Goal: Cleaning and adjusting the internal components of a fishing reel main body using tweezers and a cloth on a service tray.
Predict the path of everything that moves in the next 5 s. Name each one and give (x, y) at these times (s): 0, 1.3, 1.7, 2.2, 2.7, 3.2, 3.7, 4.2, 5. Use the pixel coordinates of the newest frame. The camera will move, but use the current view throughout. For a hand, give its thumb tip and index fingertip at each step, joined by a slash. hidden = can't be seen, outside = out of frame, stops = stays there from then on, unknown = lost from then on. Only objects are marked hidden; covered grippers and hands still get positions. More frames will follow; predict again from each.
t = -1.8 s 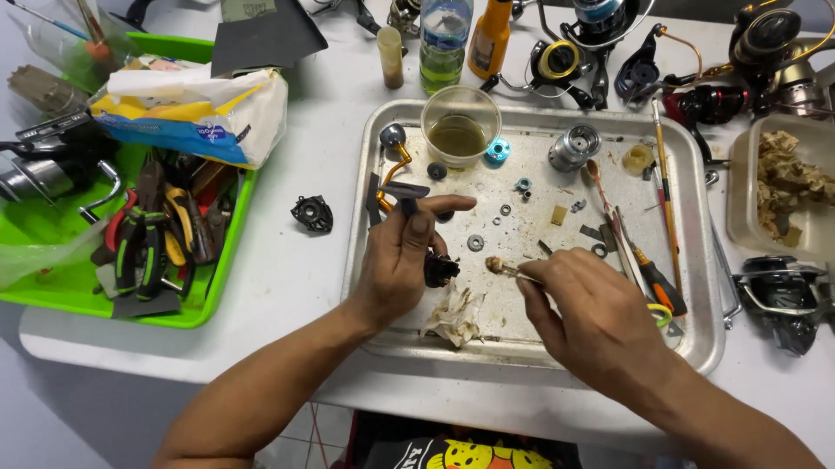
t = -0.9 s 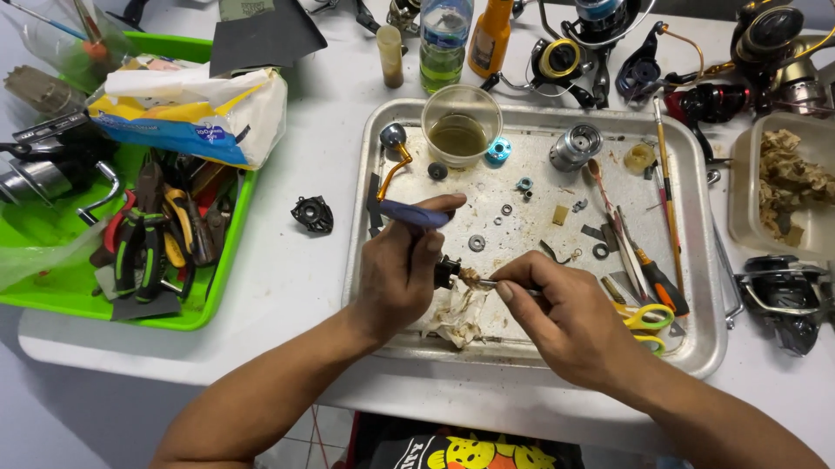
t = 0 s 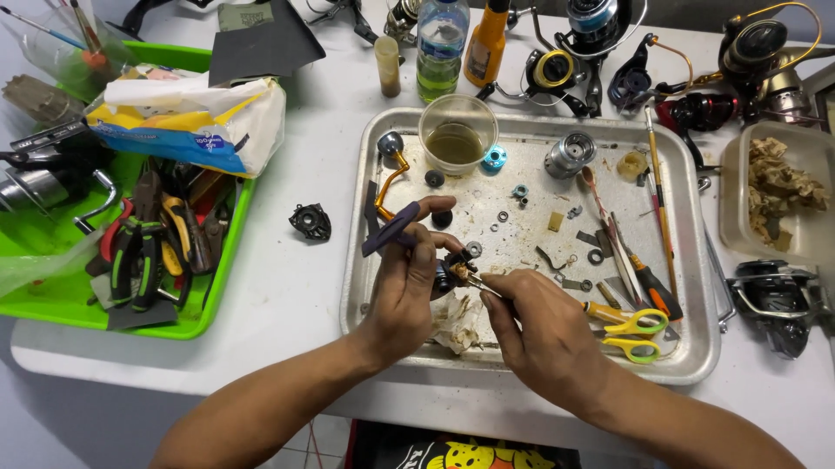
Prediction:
dark blue fishing reel body: (437, 268) (440, 274) (445, 276) (451, 277) (441, 270) (457, 276) (442, 266) (446, 268) (438, 264)
metal tweezers: (487, 288) (485, 283) (485, 285) (487, 284) (488, 271) (488, 271) (488, 271) (475, 272) (481, 279)
left hand: (427, 244)/(447, 234) (449, 294)/(449, 242) (451, 290)/(441, 230) (449, 290)/(443, 234) (452, 284)/(432, 209) (452, 287)/(451, 223) (453, 278)/(433, 201) (460, 287)/(435, 206) (448, 281)/(447, 216)
right hand: (485, 301)/(485, 283) (490, 298)/(490, 281) (491, 301)/(490, 284) (489, 298)/(489, 283) (496, 291)/(498, 267) (497, 285)/(494, 272) (497, 289)/(497, 270) (481, 287)/(485, 275) (479, 293)/(484, 280)

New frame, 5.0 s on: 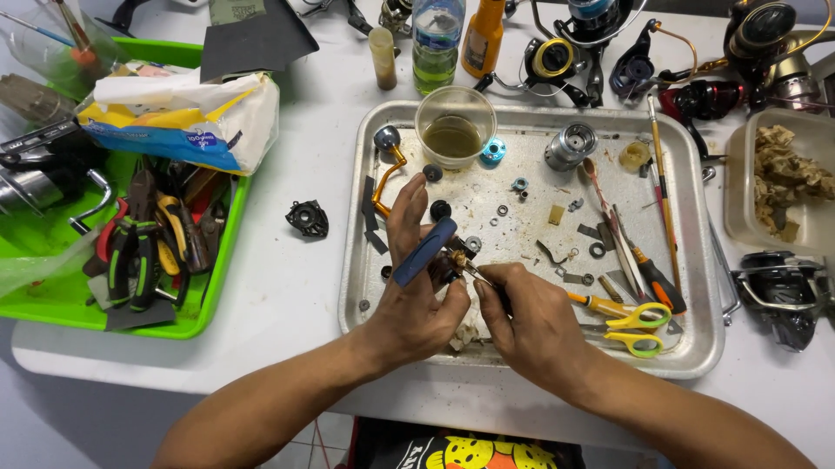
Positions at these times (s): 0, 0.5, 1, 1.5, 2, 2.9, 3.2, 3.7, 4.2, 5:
dark blue fishing reel body: (436, 262) (430, 261) (432, 253) (433, 265) (429, 259) (431, 263) (434, 265) (429, 265) (431, 262) (423, 284)
metal tweezers: (480, 276) (489, 285) (526, 265) (491, 275) (493, 274) (508, 293) (492, 298) (486, 289) (484, 293) (487, 311)
small brown-stained cloth wad: (458, 259) (464, 269) (503, 253) (466, 264) (469, 263) (482, 286) (470, 291) (468, 284) (466, 291) (461, 307)
left hand: (446, 279)/(444, 214) (450, 278)/(450, 231) (444, 273)/(406, 167) (463, 286)/(459, 222) (456, 276)/(421, 190) (426, 281)/(425, 170) (436, 278)/(429, 174) (450, 282)/(420, 185) (441, 278)/(428, 177) (437, 259)/(448, 189)
right hand: (478, 290)/(483, 277) (487, 297)/(488, 282) (531, 282)/(536, 271) (488, 288)/(491, 276) (492, 288)/(494, 276) (512, 305)/(512, 295) (499, 309)/(494, 292) (495, 296)/(493, 303) (493, 293)/(486, 302) (493, 324)/(487, 312)

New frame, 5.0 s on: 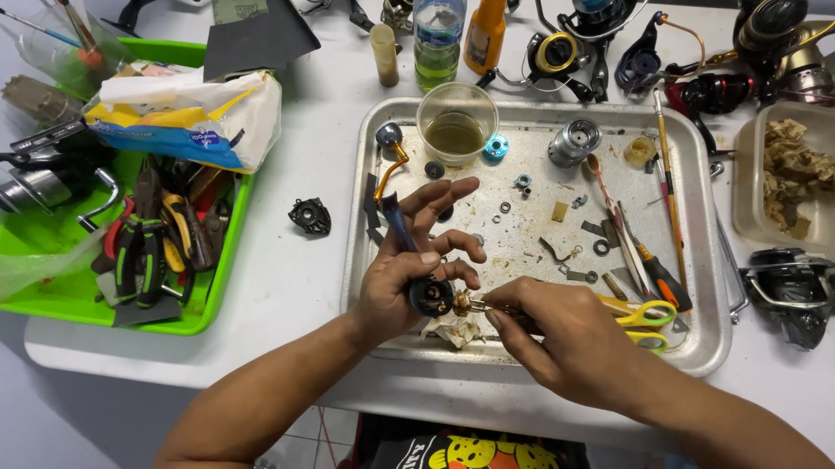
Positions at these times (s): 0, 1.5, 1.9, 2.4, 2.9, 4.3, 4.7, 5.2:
metal tweezers: (488, 307) (508, 282) (473, 291) (470, 284) (483, 268) (501, 294) (482, 312) (471, 296)
small brown-stained cloth wad: (462, 304) (482, 273) (457, 287) (460, 280) (472, 262) (474, 293) (462, 304) (452, 280)
left hand: (436, 255)/(449, 185) (441, 233)/(457, 189) (434, 223)/(456, 194) (420, 240)/(419, 184) (429, 241)/(430, 194) (440, 266)/(459, 214) (440, 252)/(445, 210) (419, 239)/(411, 197)
right hand: (493, 321)/(488, 309) (513, 295)/(510, 280) (484, 311)/(479, 288) (481, 302)/(470, 281) (487, 286)/(486, 265) (507, 297)/(505, 302) (492, 326)/(488, 316) (475, 313)/(476, 291)

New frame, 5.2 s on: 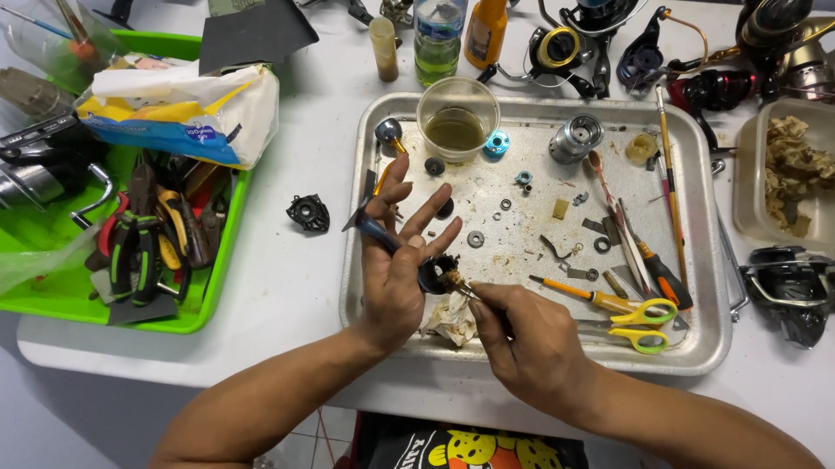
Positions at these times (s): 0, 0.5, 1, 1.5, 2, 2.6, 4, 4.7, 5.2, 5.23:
dark blue fishing reel body: (429, 268) (425, 266) (430, 269) (433, 269) (434, 269) (426, 277) (429, 302) (432, 309) (423, 263) (424, 263)
metal tweezers: (472, 294) (488, 294) (483, 286) (467, 284) (466, 289) (511, 283) (472, 323) (472, 305) (489, 303) (490, 302)
small brown-stained cloth wad: (453, 279) (467, 281) (464, 276) (458, 274) (456, 277) (489, 275) hidden hidden (470, 296) (471, 296)
left hand: (420, 237)/(412, 194) (417, 235)/(409, 186) (427, 243)/(420, 194) (425, 240)/(426, 196) (425, 236)/(423, 195) (424, 253)/(422, 198) (437, 279)/(443, 251) (455, 289)/(461, 262) (407, 236)/(405, 187) (409, 235)/(408, 180)
right hand: (476, 312)/(477, 289) (494, 313)/(495, 292) (495, 303)/(490, 283) (473, 293)/(474, 295) (476, 308)/(469, 295) (521, 305)/(522, 292) (480, 341)/(478, 326) (482, 307)/(494, 327) (499, 302)/(507, 318) (501, 303)/(507, 319)

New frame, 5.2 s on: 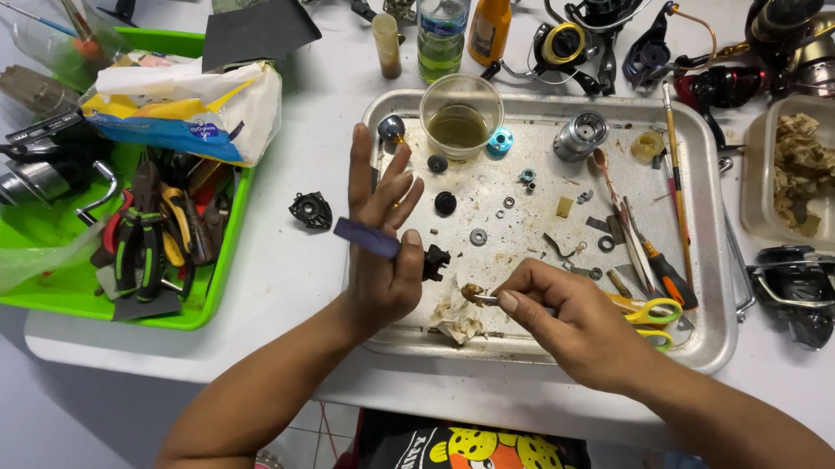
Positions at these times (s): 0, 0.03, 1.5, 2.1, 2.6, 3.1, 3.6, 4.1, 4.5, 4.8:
dark blue fishing reel body: (425, 259) (426, 259) (454, 272) (444, 273) (451, 272) (440, 271) (434, 297) (435, 309) (440, 298) (445, 299)
metal tweezers: (492, 300) (493, 299) (475, 317) (513, 295) (508, 276) (527, 259) (508, 283) (480, 310) (470, 304) (474, 307)
small brown-stained cloth wad: (472, 293) (473, 293) (468, 314) (490, 294) (486, 272) (505, 258) (484, 282) (461, 312) hidden hidden
left hand: (409, 232)/(407, 183) (412, 231)/(411, 176) (466, 271)/(496, 209) (447, 246)/(469, 214) (461, 238)/(473, 217) (444, 240)/(458, 212) (448, 269)/(466, 221) (460, 294)/(481, 224) (459, 265)/(465, 174) (467, 276)/(492, 207)
right hand: (502, 299)/(510, 316) (503, 300)/(510, 316) (489, 338)/(483, 317) (520, 318)/(523, 300) (520, 283)/(516, 271) (538, 271)/(534, 258) (519, 290)/(511, 281) (488, 309)/(478, 307) (473, 315)/(469, 305) (475, 314)/(480, 316)

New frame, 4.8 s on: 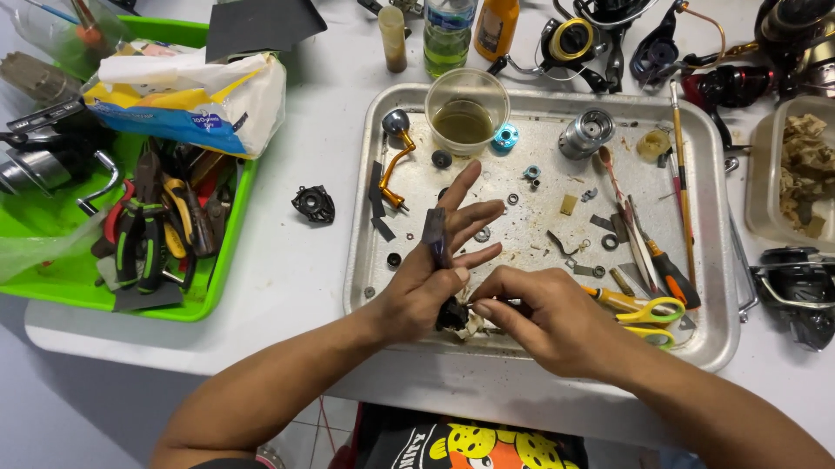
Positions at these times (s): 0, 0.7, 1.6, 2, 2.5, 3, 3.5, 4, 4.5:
dark blue fishing reel body: (446, 297) (444, 291) (490, 206) (470, 191) (489, 208) (487, 207) (493, 227) (490, 222) (501, 237)
metal tweezers: (475, 305) (481, 291) (514, 219) (513, 217) (517, 225) (516, 232) (517, 240) (516, 243) (523, 252)
left hand: (468, 274)/(494, 205) (461, 265)/(490, 222) (521, 239)/(496, 133) (491, 222)/(481, 127) (470, 206)/(510, 154) (501, 243)/(503, 141) (521, 261)/(512, 153) (518, 253)/(500, 141) (529, 278)/(528, 162)
right hand: (476, 312)/(480, 314) (480, 300)/(472, 293) (525, 229)/(516, 222) (529, 228)/(519, 225) (534, 233)/(524, 216) (512, 237)/(508, 224) (520, 245)/(513, 238) (516, 244)/(507, 237) (532, 253)/(523, 253)

